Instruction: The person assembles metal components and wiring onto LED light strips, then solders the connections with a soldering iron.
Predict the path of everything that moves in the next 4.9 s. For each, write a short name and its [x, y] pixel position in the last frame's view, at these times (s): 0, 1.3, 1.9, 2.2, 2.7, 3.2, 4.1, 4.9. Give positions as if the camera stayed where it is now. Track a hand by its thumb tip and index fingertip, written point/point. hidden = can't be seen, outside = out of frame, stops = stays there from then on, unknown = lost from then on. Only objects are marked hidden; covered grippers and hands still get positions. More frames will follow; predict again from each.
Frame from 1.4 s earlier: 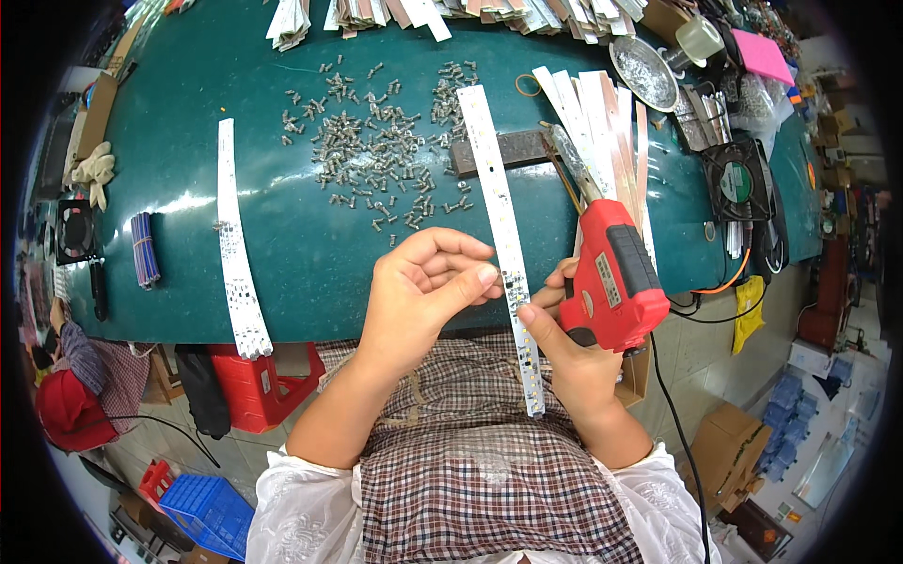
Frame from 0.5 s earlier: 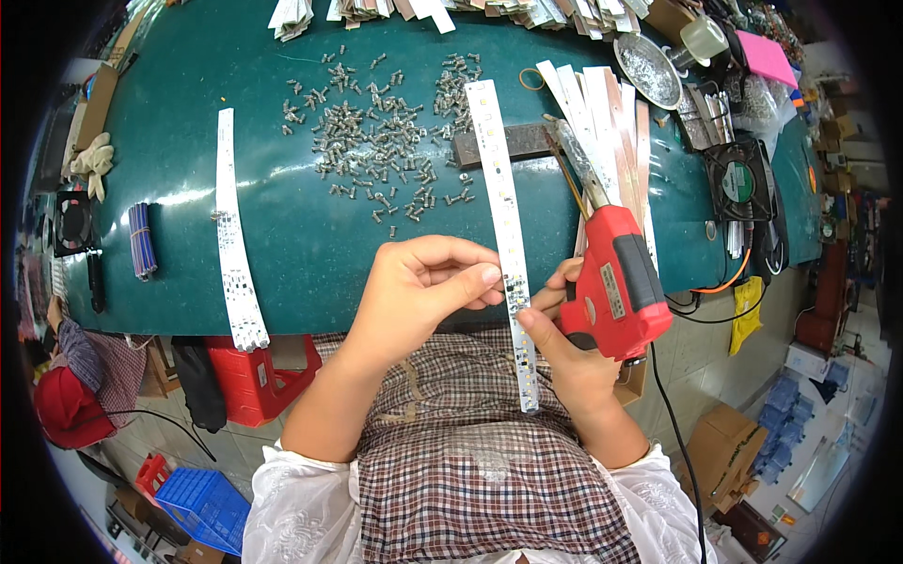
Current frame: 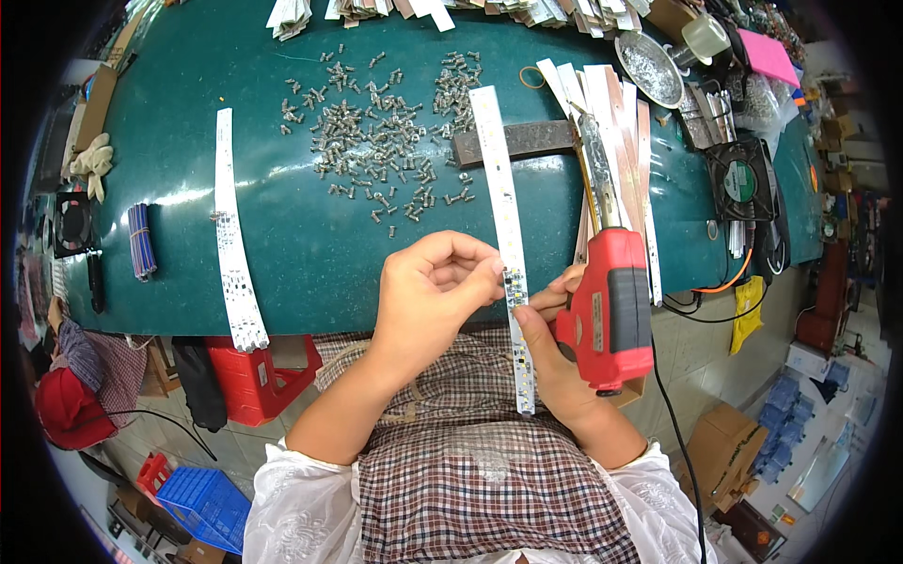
red soldering gun: [612, 293] [597, 355] [595, 357] [618, 366] [691, 217] [621, 155] [718, 170] [632, 250]
white LED strip: [511, 254] [495, 236] [494, 235] [496, 235] [497, 235] [348, 208] [230, 229] [230, 229]
white LED strip: hidden hidden hidden hidden hidden hidden [635, 149] [515, 238]
left hand: [495, 264]/[493, 259] [474, 237]/[482, 214] [476, 237]/[483, 216] [475, 237]/[484, 214] [493, 258]/[497, 210] [353, 239]/[341, 172] [383, 240]/[378, 228] [482, 262]/[486, 262]
right hand: [517, 314]/[555, 280] [547, 383]/[554, 359] [545, 385]/[553, 361] [563, 388]/[569, 372] [641, 255]/[689, 224] [612, 206]/[643, 173] [640, 212]/[686, 185] [527, 302]/[576, 249]

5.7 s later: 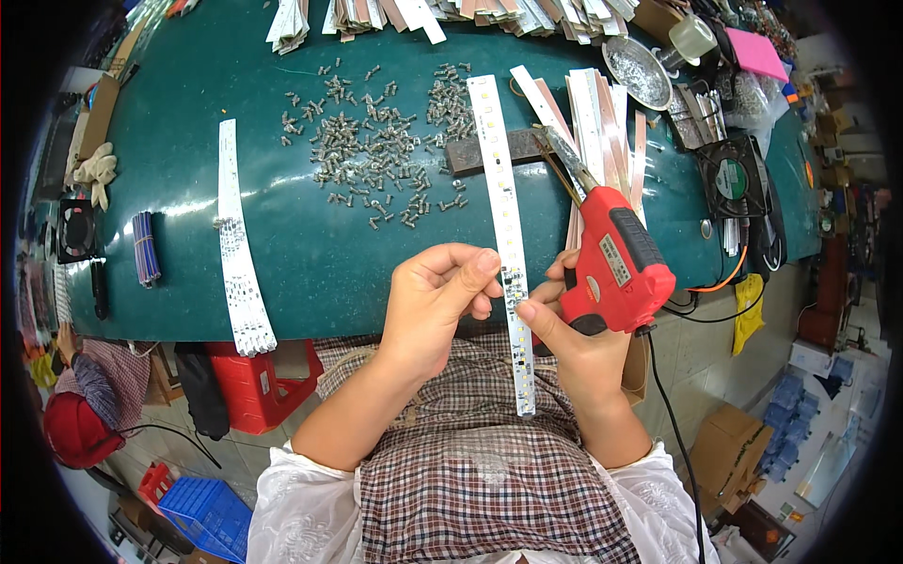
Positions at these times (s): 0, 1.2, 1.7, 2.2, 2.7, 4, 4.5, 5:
red soldering gun: [618, 254] [619, 261] [635, 286] [606, 360] [596, 354] [604, 353] stops
white LED strip: [509, 248] [515, 250] [497, 242] stops
left hand: [489, 255]/[495, 263] [496, 258]/[503, 255] [487, 241]/[486, 239] [467, 242]/[472, 216] [470, 241]/[478, 221] [470, 238]/[486, 212] unknown
right hand: [524, 301]/[563, 259] [519, 310]/[563, 262] [542, 318]/[568, 280] [552, 386]/[559, 362] [547, 384]/[552, 359] [558, 371]/[563, 372] stops

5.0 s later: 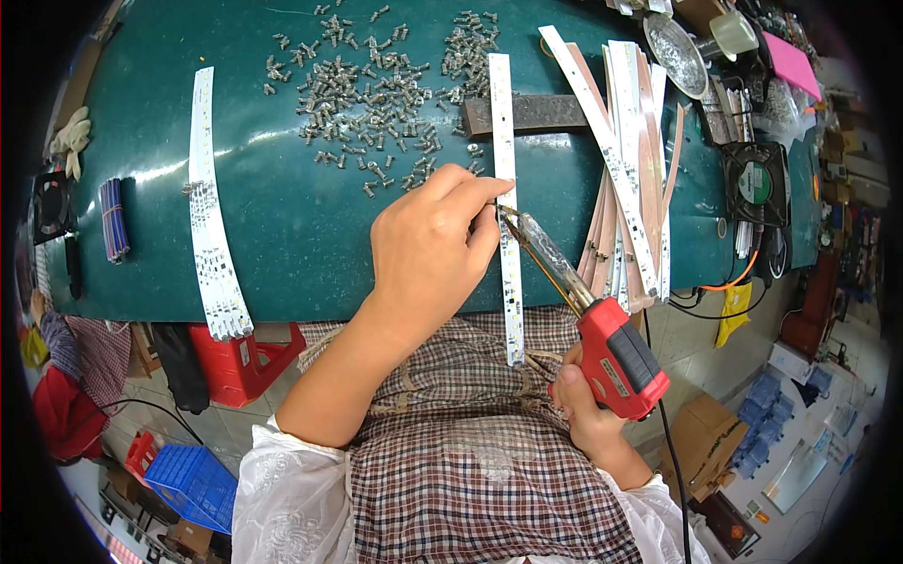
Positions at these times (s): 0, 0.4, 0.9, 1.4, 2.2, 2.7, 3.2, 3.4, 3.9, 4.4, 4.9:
red soldering gun: [615, 348] [717, 360] [653, 155] [745, 240] [619, 350] [617, 347] [660, 359] [751, 315] [634, 138] [736, 165] [815, 317]
white LED strip: [508, 214] [509, 214] [513, 216] [515, 211] [514, 214] [510, 211] [511, 210] [510, 213] [514, 214] [514, 214] [522, 191]
white LED strip: [612, 157] [612, 157] [612, 157] [612, 157] [612, 157] [612, 157] [612, 157] [612, 157] [612, 157] [671, 116] [776, 239]
left hand: [483, 211]/[503, 186] [483, 210]/[503, 185] [494, 225]/[503, 190] [497, 227]/[508, 178] [480, 207]/[509, 183] [479, 204]/[507, 184] [481, 204]/[509, 184] [479, 206]/[506, 184] [483, 206]/[507, 186] [495, 223]/[510, 186] [516, 231]/[529, 168]
right hand: [563, 364]/[568, 368] [647, 363]/[652, 341] [636, 202]/[679, 170] [683, 258]/[728, 231] [566, 373]/[575, 366] [562, 367]/[571, 367] [599, 376]/[607, 361] [692, 312]/[716, 291] [617, 190]/[664, 155] [674, 187]/[719, 178] [734, 303]/[775, 277]

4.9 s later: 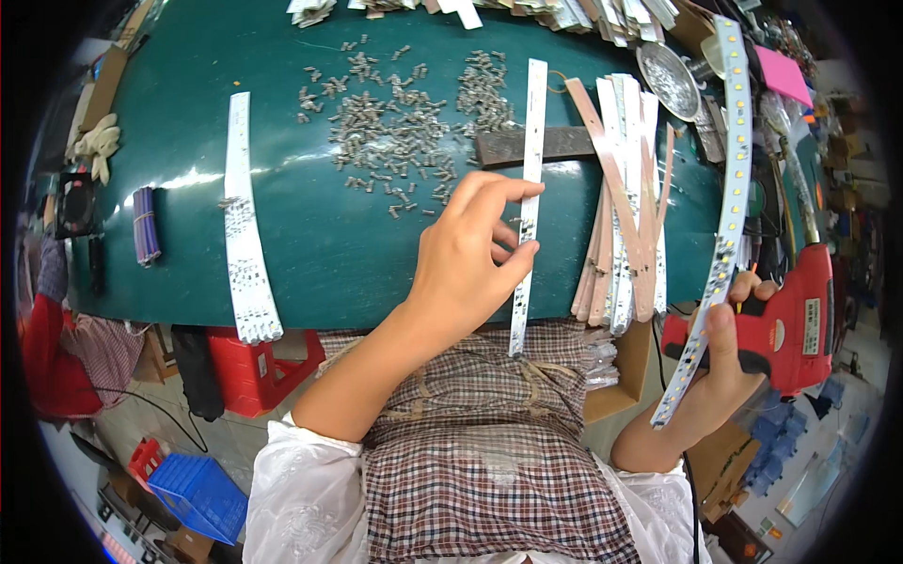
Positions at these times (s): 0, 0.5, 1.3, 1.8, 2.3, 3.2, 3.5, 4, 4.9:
red soldering gun: [799, 310] [746, 317] [710, 318] [656, 288] [650, 290] [646, 296] [640, 304] [620, 308] [617, 362]
white LED strip: [529, 211] [248, 211] stops
white LED strip: [731, 233] [635, 242] [600, 257] [556, 256] [550, 256] [551, 247] [546, 246] [533, 242] [527, 233]
left hand: [526, 248]/[536, 193] [246, 215]/[229, 161] [409, 208]/[401, 202] [519, 267]/[514, 250] [522, 264]/[519, 247] [529, 278]/[518, 252] [523, 261]/[514, 245] [521, 241]/[516, 224] [502, 238]/[514, 214]
right hand: [719, 302]/[759, 278] [635, 324]/[697, 296] [598, 336]/[660, 304] [556, 316]/[603, 279] [551, 317]/[597, 280] [542, 320]/[590, 284] [537, 323]/[586, 290] [543, 313]/[575, 295] [572, 378]/[578, 375]

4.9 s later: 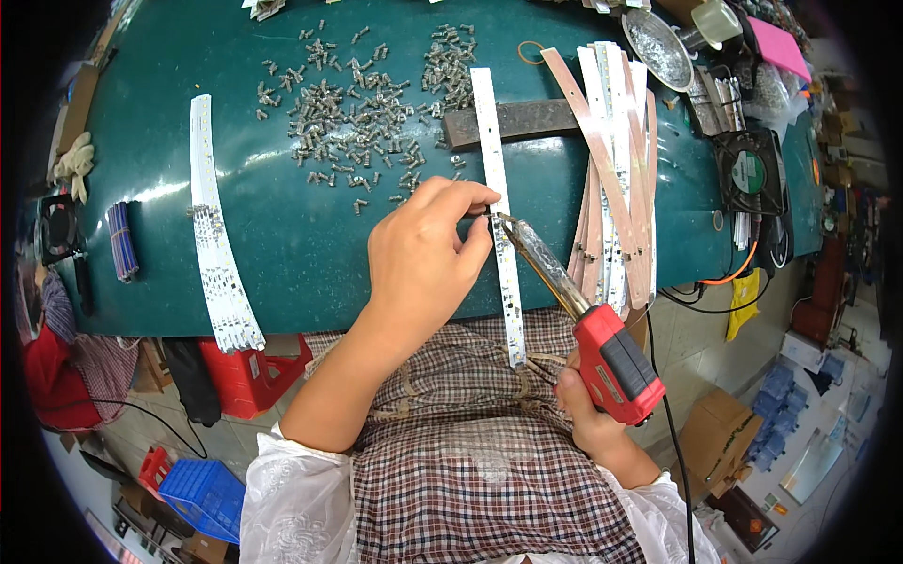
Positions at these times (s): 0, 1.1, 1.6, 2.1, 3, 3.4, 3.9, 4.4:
red soldering gun: [610, 354] [636, 362] [618, 354] [650, 361] [640, 164] [808, 286] [778, 318] [753, 324]
white LED strip: [501, 221] hidden [500, 220] [501, 220] [505, 222] [463, 197] [218, 221] [210, 223]
white LED strip: hidden hidden hidden hidden [600, 135] [748, 180] [696, 207] [649, 210]
right hand: [562, 372]/[568, 369] [574, 382]/[581, 376] [565, 374]/[573, 366] [593, 375]/[603, 367] [621, 207]/[663, 175] [730, 248]/[762, 241] [680, 302]/[743, 272] [644, 315]/[709, 287]

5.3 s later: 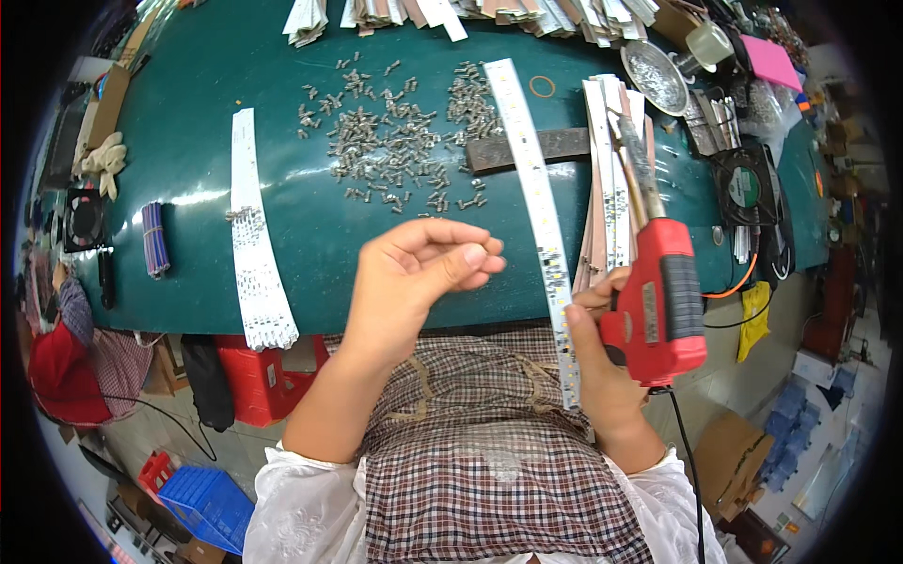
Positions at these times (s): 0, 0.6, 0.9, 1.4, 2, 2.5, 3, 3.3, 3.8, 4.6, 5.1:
red soldering gun: [659, 289] [635, 298] [635, 305] [644, 301] [639, 314] [613, 317] [645, 371] [614, 364] [606, 362] [618, 369] [722, 301]
white LED strip: [547, 237] [534, 250] [537, 251] [544, 251] [542, 256] [532, 253] [518, 238] stops
left hand: [473, 246]/[477, 231] [511, 258]/[510, 248] [515, 256]/[514, 248] [520, 261]/[523, 254] [524, 262]/[521, 256] [521, 254]/[519, 246] [496, 236]/[492, 214] [497, 242]/[505, 217] [496, 240]/[506, 216] [496, 240]/[506, 216] [517, 258]/[517, 213]
right hand: [567, 317]/[600, 282] [559, 313]/[563, 312] [551, 321]/[572, 302] [554, 323]/[589, 296] [552, 327]/[582, 301] [543, 330]/[572, 305] [581, 389]/[588, 369] [568, 382]/[578, 371] [557, 387]/[565, 364] [567, 390]/[576, 372] [653, 311]/[674, 297]

